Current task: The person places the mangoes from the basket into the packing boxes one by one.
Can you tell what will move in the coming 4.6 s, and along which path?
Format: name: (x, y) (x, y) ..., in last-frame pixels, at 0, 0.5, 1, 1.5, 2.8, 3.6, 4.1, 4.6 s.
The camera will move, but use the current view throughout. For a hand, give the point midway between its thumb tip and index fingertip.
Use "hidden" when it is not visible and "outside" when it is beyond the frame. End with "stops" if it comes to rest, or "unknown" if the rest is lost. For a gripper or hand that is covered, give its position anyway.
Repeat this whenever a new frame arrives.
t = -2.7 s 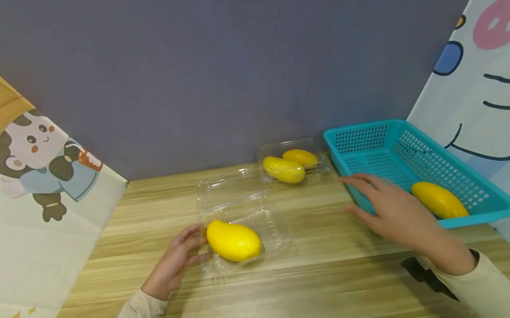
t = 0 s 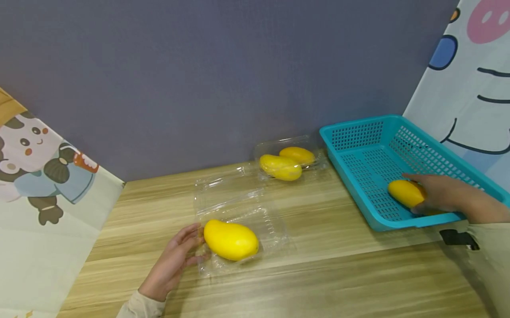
small orange-yellow mango: (409, 194) (401, 197) (401, 196) (400, 189) (371, 176) (342, 179) (321, 186) (295, 199)
right hand: (414, 195) (405, 198) (409, 198) (407, 190) (369, 177) (343, 180) (323, 187) (296, 199)

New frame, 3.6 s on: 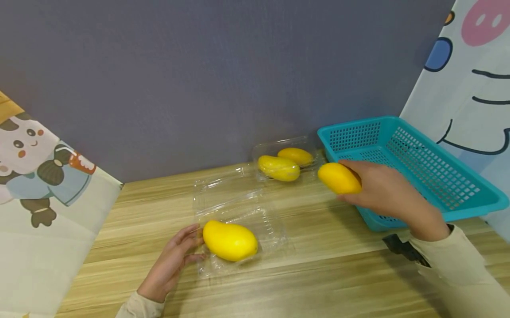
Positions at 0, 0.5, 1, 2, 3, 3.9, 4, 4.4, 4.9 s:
small orange-yellow mango: (340, 179) (319, 187) (294, 199) (261, 213) (253, 223) (250, 227) stops
left hand: (199, 232) (199, 233) (199, 233) (199, 233) (199, 234) (191, 233) (189, 231) (185, 219) (186, 216)
right hand: (342, 180) (321, 187) (295, 199) (261, 215) (253, 224) (249, 211) (252, 201) (260, 193) (258, 193)

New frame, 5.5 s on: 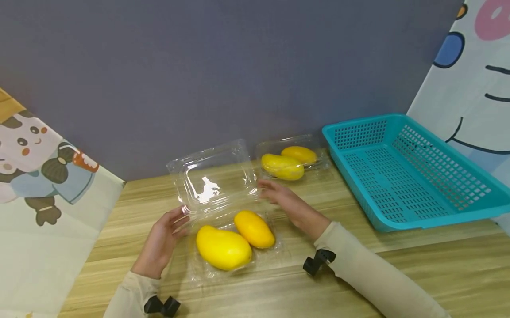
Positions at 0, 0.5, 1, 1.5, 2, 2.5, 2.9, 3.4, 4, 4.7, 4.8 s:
small orange-yellow mango: (255, 229) (255, 229) (255, 229) (254, 218) (252, 212) (252, 212) (252, 212) (252, 212) (250, 210) stops
clear plastic clamshell box: (229, 217) (233, 223) (233, 229) (230, 220) (233, 218) (234, 217) (233, 217) (231, 218) (230, 216) stops
large curved yellow mango: (224, 248) (224, 248) (224, 248) (223, 234) (223, 227) (223, 227) (223, 227) (223, 227) (221, 226) stops
left hand: (182, 209) (177, 205) (176, 210) (178, 209) (190, 214) (192, 218) (188, 227) (197, 260) (197, 257) stops
right hand: (261, 187) (265, 177) (268, 179) (268, 176) (269, 187) (268, 194) (277, 205) (276, 226) (273, 224) stops

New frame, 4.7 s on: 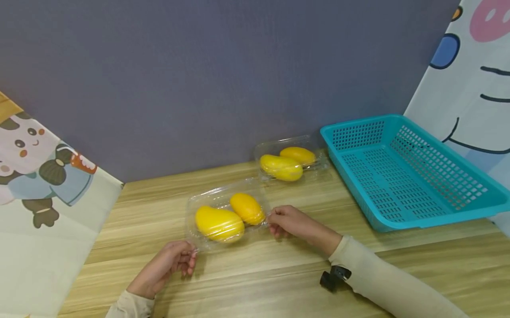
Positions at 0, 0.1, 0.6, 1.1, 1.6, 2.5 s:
small orange-yellow mango: (248, 208) (248, 208) (247, 208) (247, 207) (245, 205) (237, 187)
clear plastic clamshell box: (228, 215) (228, 215) (228, 214) (228, 213) (228, 211) (222, 193)
large curved yellow mango: (219, 223) (219, 223) (220, 223) (219, 221) (220, 221) (213, 201)
left hand: (195, 255) (195, 255) (195, 254) (190, 244) (219, 241) (209, 216)
right hand: (270, 224) (271, 225) (270, 225) (270, 215) (250, 232) (241, 213)

